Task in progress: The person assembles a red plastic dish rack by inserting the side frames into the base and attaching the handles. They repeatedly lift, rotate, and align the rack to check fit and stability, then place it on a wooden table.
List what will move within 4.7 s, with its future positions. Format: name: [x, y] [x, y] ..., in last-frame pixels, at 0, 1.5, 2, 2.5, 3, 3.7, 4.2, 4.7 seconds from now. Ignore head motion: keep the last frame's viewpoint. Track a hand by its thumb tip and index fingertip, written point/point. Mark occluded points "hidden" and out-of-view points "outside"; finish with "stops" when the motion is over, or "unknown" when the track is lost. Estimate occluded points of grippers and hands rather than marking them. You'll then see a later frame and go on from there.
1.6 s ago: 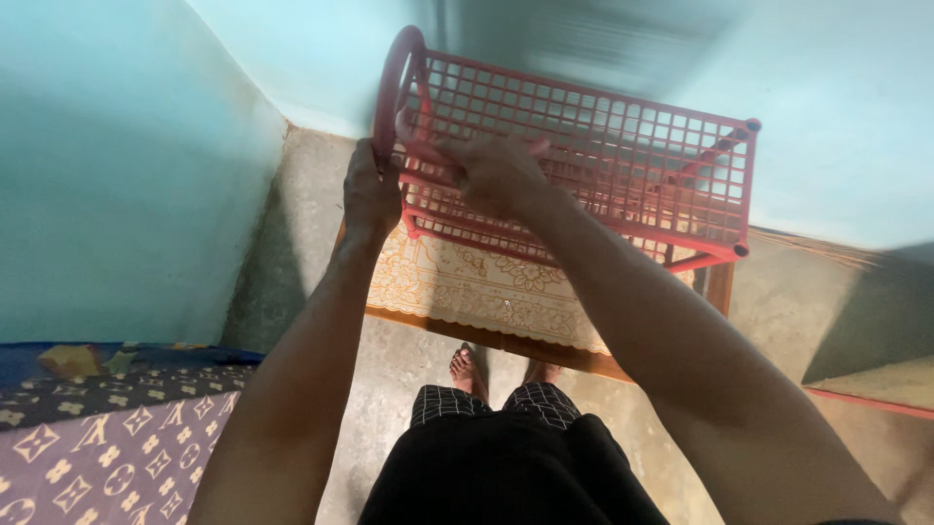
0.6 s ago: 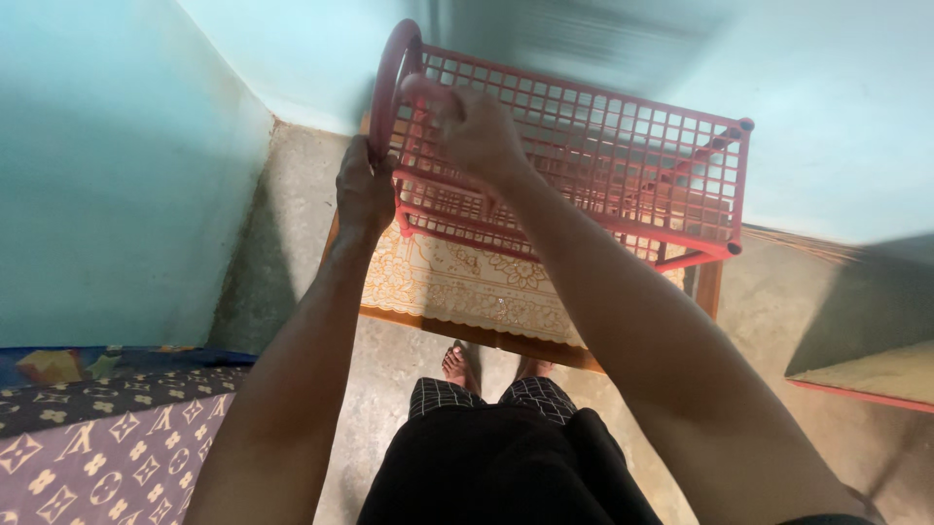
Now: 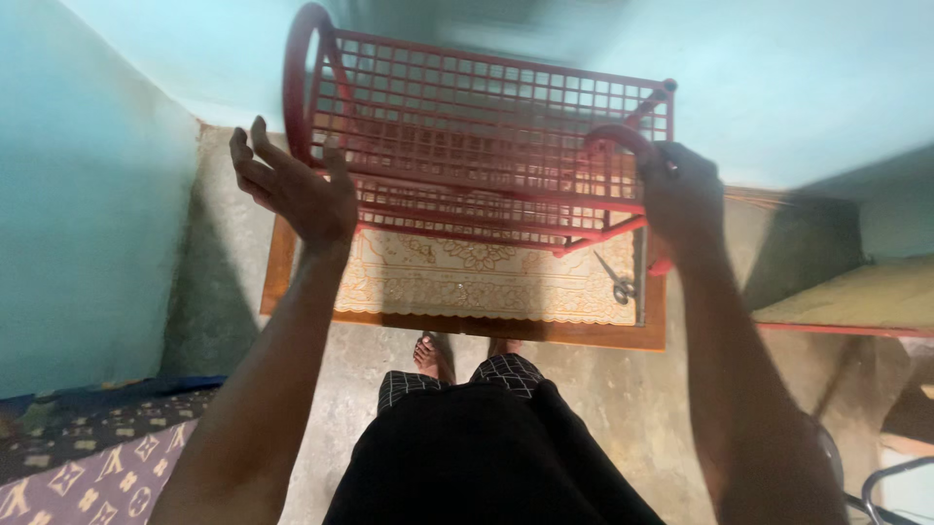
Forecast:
curved red plastic handle: [652, 163] [723, 261] [637, 246] [655, 234] [656, 264] [583, 294] [508, 281] [432, 288]
left hand: [323, 148]/[264, 133] [583, 224]/[590, 182] [577, 238]/[588, 187] [579, 244]/[585, 191] [580, 242]/[587, 193] [471, 250]/[458, 193] [421, 249]/[411, 187] [422, 255]/[418, 188]
right hand: [637, 149]/[619, 146] [724, 266]/[726, 248] [640, 239]/[626, 240] [645, 219]/[637, 218] [651, 255]/[642, 250] [580, 302]/[588, 283] [500, 271]/[497, 243] [416, 287]/[413, 259]

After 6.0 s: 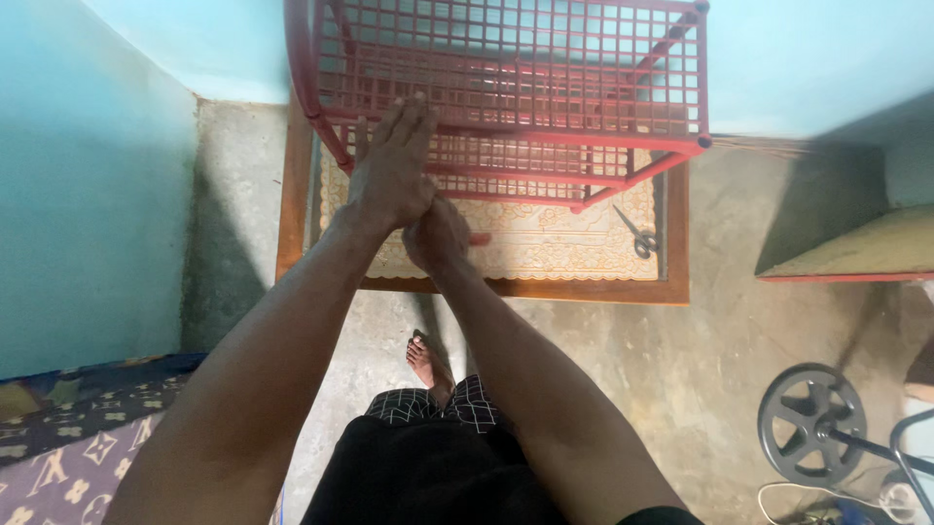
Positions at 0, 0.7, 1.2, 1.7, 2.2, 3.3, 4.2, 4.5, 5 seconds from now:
curved red plastic handle: [445, 226] [562, 159] [645, 161] [669, 253] [643, 196] [633, 211] stops
curved red plastic handle: [298, 29] [298, 29] [298, 29] [298, 29] [298, 29] [298, 29] outside outside [340, 6]
left hand: [430, 182]/[430, 109] [414, 179]/[424, 104] [420, 178]/[420, 103] [420, 171]/[415, 108] [415, 158]/[401, 118] [311, 143]/[244, 124] [339, 94]/[365, 115] [337, 98]/[351, 72] [353, 68]/[372, 91]
right hand: [407, 209]/[403, 198] [549, 126]/[536, 111] [625, 175]/[629, 137] [649, 271]/[658, 259] [631, 222]/[629, 211] [440, 172]/[443, 176] [297, 15]/[299, 54] [305, 4]/[307, 44] outside

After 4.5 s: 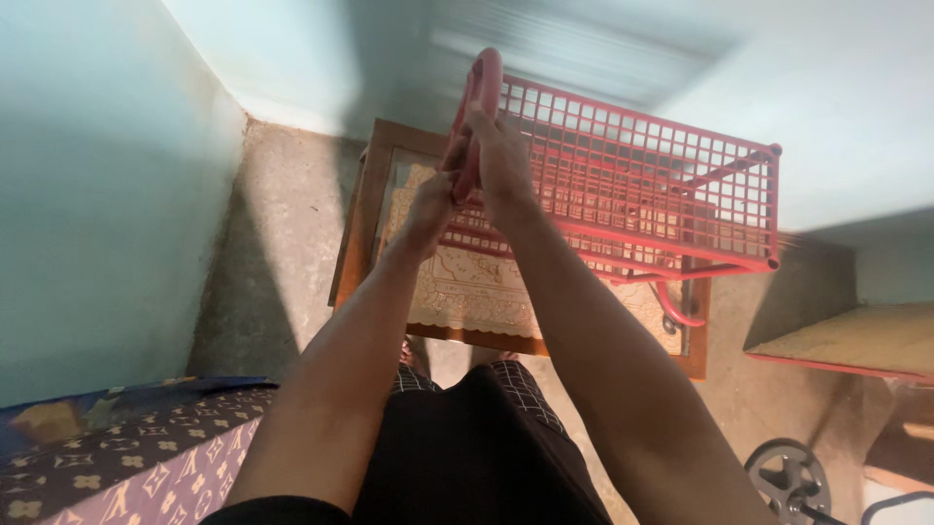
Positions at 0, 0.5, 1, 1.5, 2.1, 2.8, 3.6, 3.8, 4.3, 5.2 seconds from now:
curved red plastic handle: [485, 102] [491, 105] [473, 103] [610, 125] [897, 342] [698, 274] [675, 279] [671, 276] [679, 299] [679, 299]
red plastic grid shelf with legs: [628, 172] [628, 172] [628, 172] [628, 172] [628, 172] [628, 172] [628, 172] [628, 172] [628, 172] [601, 152]
left hand: [456, 175]/[472, 154] [465, 146]/[475, 167] [468, 142]/[475, 148] [476, 151]/[464, 145] [630, 195]/[624, 157] [693, 235]/[694, 210] [702, 232]/[699, 203] [698, 237]/[693, 201] [456, 240]/[427, 207] [417, 220]/[429, 216]
right hand: [475, 108]/[462, 136] [492, 57]/[481, 76] [473, 49]/[469, 72] [612, 60]/[588, 64] [860, 333]/[871, 302] [673, 296]/[677, 289] [644, 293]/[655, 286] [645, 291]/[666, 265] [635, 343]/[655, 327] [413, 210]/[420, 225]

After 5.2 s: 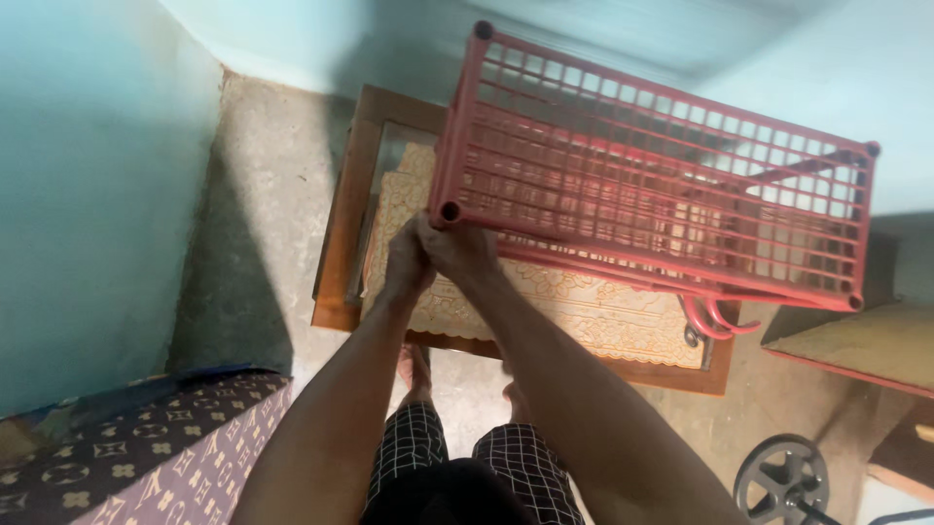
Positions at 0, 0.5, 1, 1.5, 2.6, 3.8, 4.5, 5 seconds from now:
red plastic grid shelf with legs: [664, 172] [664, 182] [669, 185] [638, 193] [565, 161] [568, 160] [595, 168] [610, 177]
left hand: [425, 219]/[439, 213] [439, 231]/[440, 227] [440, 235]/[444, 228] [465, 304]/[449, 290] [666, 318]/[704, 285] [664, 321]/[697, 285] [670, 286]/[669, 272] [686, 289]/[690, 265]
right hand: [420, 216]/[428, 231] [433, 227]/[444, 242] [431, 233]/[440, 240] [573, 293]/[571, 291] [702, 263]/[692, 273] [752, 307]/[754, 278] [717, 184]/[733, 159] [719, 180]/[731, 159]

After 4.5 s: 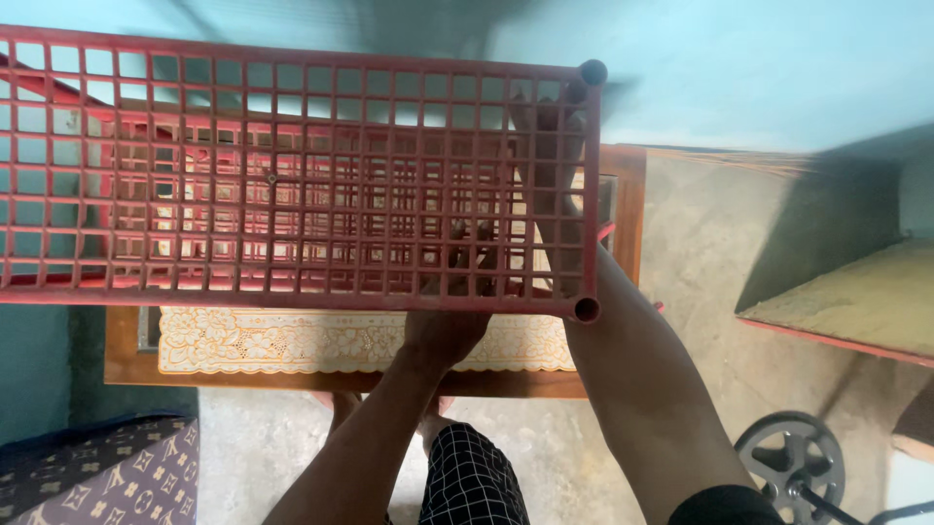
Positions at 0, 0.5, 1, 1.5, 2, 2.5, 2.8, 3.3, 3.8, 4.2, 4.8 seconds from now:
red plastic grid shelf with legs: [285, 178] [280, 190] [289, 192] [286, 185] [272, 183] [198, 211] [198, 211] [143, 197] [113, 206] [273, 171] [271, 163]
left hand: [483, 293]/[485, 274] [484, 299]/[485, 268] [495, 295]/[497, 267] [497, 291]/[494, 261] [483, 300]/[477, 257] [157, 361]/[112, 340] [194, 286]/[158, 257] [188, 279]/[196, 274] [197, 288]/[199, 264] [168, 212]/[173, 194] [151, 207]/[147, 176]
right hand: [517, 157]/[525, 124] [517, 153]/[523, 124] [517, 150]/[522, 126] [517, 149]/[521, 129] [520, 149]/[523, 135] [552, 311]/[553, 308] [159, 336]/[175, 283] [77, 253]/[107, 274] [66, 270]/[90, 280] [167, 213]/[171, 186] [106, 92]/[115, 73]

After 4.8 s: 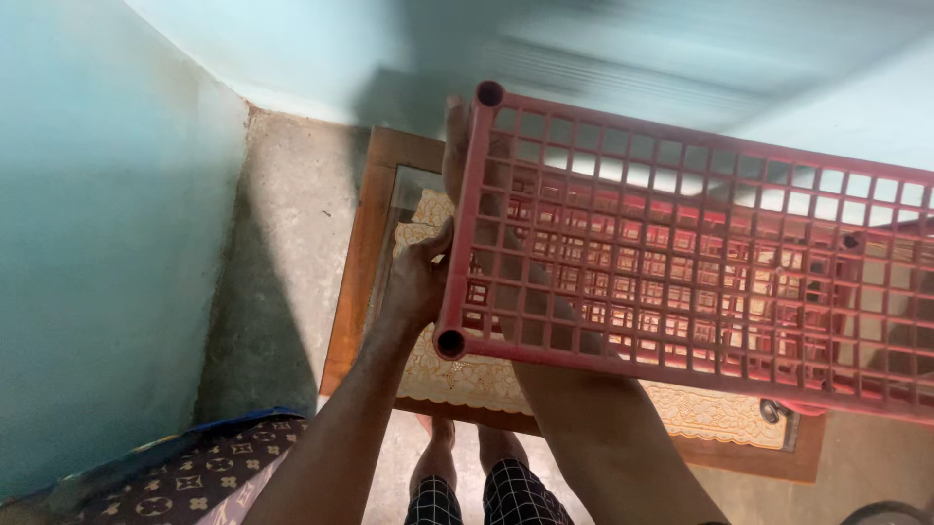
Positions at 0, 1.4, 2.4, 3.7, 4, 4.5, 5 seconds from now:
red plastic grid shelf with legs: [722, 255] [748, 262] outside [766, 415] outside hidden outside
left hand: [464, 255]/[452, 221] [470, 249]/[487, 262] [435, 283]/[419, 184] [705, 447]/[738, 404] outside/[771, 492] unknown
right hand: [462, 142]/[471, 125] [483, 115]/[490, 129] [848, 411]/[806, 333] outside outside unknown

